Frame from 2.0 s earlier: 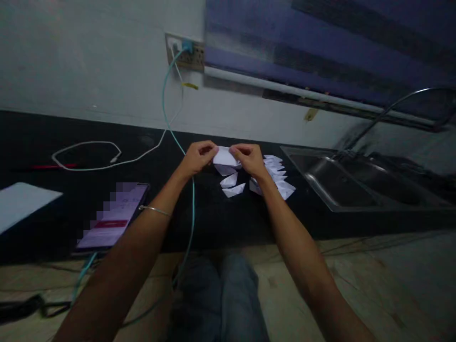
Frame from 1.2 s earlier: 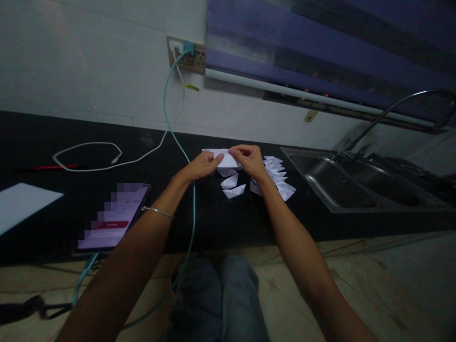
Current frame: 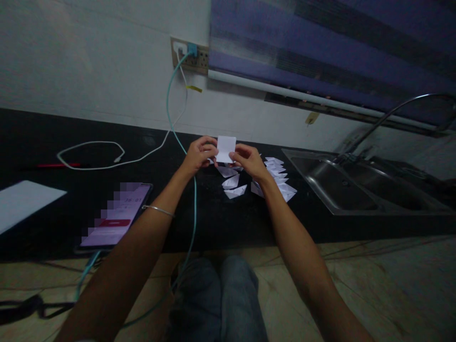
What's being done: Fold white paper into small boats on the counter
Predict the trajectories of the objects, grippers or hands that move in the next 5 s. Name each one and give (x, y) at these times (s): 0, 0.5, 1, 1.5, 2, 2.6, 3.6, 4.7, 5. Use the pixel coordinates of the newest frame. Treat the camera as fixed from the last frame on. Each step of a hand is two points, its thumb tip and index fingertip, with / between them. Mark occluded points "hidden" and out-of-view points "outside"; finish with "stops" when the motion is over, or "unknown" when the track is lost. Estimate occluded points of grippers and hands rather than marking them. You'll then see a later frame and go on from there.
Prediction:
folded white paper sheet: (226, 150) (224, 153) (216, 153) (221, 147) (223, 148) (224, 146) (222, 151) (212, 157) (215, 153)
left hand: (222, 154)/(217, 146) (223, 153)/(220, 155) (216, 148)/(212, 153) (225, 151)/(222, 161) (228, 155)/(223, 165) (225, 151)/(224, 157) (225, 154)/(223, 154) (224, 151)/(212, 148) (222, 147)/(217, 156)
right hand: (230, 155)/(227, 151) (230, 153)/(230, 148) (222, 169)/(219, 154) (234, 147)/(238, 143) (229, 154)/(235, 141) (230, 155)/(231, 156) (233, 148)/(232, 145) (215, 157)/(222, 157) (215, 154)/(221, 153)

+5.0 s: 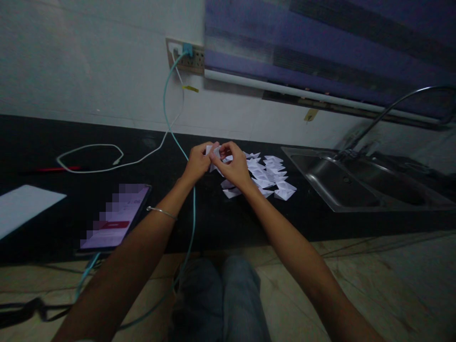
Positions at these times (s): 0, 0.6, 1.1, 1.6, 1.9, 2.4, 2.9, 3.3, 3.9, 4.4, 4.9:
folded white paper sheet: (213, 153) (219, 152) (225, 145) (226, 150) (226, 147) (227, 148) (229, 145) stops
left hand: (219, 146)/(215, 156) (222, 152)/(222, 145) (223, 151)/(217, 151) (224, 153)/(218, 151) (223, 151)/(215, 148) (224, 152)/(217, 150) (222, 148)/(213, 147) (224, 148)/(214, 147) (222, 149)/(221, 152) (221, 148)/(220, 150) (221, 150)/(219, 145)
right hand: (212, 154)/(219, 153) (222, 151)/(219, 152) (223, 149)/(224, 153) (227, 146)/(229, 149) (227, 146)/(228, 149) (229, 144)/(230, 149) (223, 147)/(228, 141) (227, 147)/(228, 146) stops

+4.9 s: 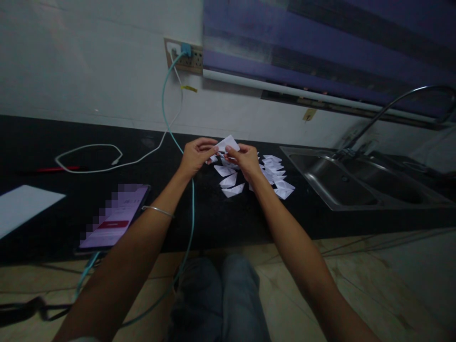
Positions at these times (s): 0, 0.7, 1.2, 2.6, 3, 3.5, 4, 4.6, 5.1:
folded white paper sheet: (227, 144) (227, 150) (227, 153) (224, 155) (223, 152) (222, 155) (225, 160) (226, 164) (219, 150)
left hand: (219, 149)/(217, 144) (219, 147)/(218, 147) (221, 147)/(220, 153) (217, 146)/(212, 158) (217, 140)/(213, 157) (219, 150)/(216, 164) (223, 156)/(221, 165) (228, 155)/(217, 170) (218, 141)/(212, 163)
right hand: (225, 146)/(226, 149) (222, 151)/(222, 149) (222, 149)/(223, 152) (219, 159)/(219, 159) (219, 159)/(220, 158) (224, 148)/(218, 152) (224, 153)/(222, 155) (228, 158)/(227, 146) (224, 155)/(224, 155)

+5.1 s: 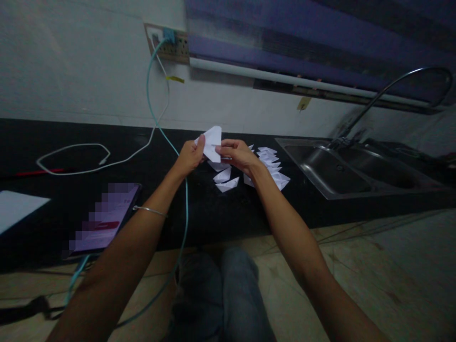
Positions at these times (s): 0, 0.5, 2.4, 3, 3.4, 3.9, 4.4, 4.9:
left hand: (209, 134)/(204, 158) (216, 150)/(214, 152) (211, 152)/(204, 147) (211, 154)/(206, 149) (209, 152)/(208, 151) (202, 151)/(208, 146) (199, 140)/(204, 134) (212, 149)/(210, 150)
right hand: (216, 149)/(216, 149) (215, 148)/(221, 155) (220, 139)/(223, 138) (217, 148)/(218, 148) (218, 148)/(216, 146) (221, 147)/(217, 142) (222, 147)/(216, 143) (224, 149)/(214, 147)

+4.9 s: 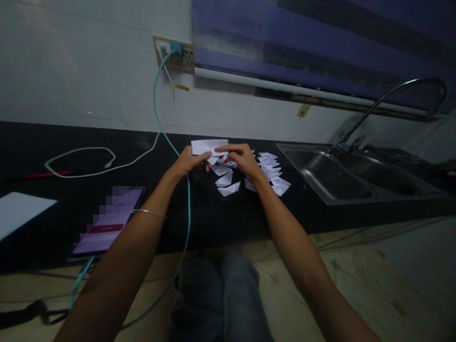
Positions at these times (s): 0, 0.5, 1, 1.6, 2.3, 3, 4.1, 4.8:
left hand: (214, 154)/(213, 155) (217, 156)/(212, 160) (216, 151)/(212, 162) (212, 149)/(210, 160) (210, 145)/(209, 146) (211, 145)/(212, 150) (210, 146)/(206, 146) (210, 144)/(201, 145)
right hand: (226, 154)/(216, 152) (219, 151)/(220, 151) (216, 154)/(218, 158) (222, 150)/(225, 160) (223, 145)/(220, 147) (221, 147)/(219, 149) (224, 144)/(223, 147) (220, 148)/(222, 150)

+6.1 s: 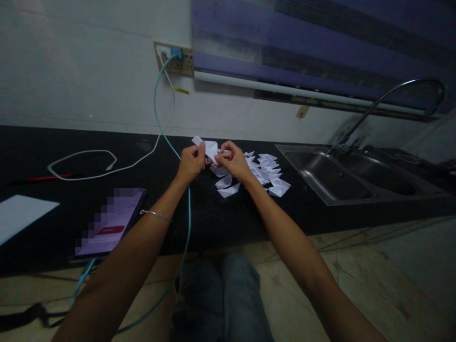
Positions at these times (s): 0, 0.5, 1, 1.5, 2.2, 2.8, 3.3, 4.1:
folded white paper sheet: (208, 149) (209, 154) (208, 159) (206, 161) (211, 151) (216, 163) (216, 170) (215, 160)
right hand: (213, 156)/(222, 152) (207, 170)/(212, 164) (203, 174)/(205, 167) (208, 161)/(211, 172) (209, 155)/(212, 167) (216, 152)/(221, 161) (221, 164)/(225, 166) (216, 152)/(218, 156)

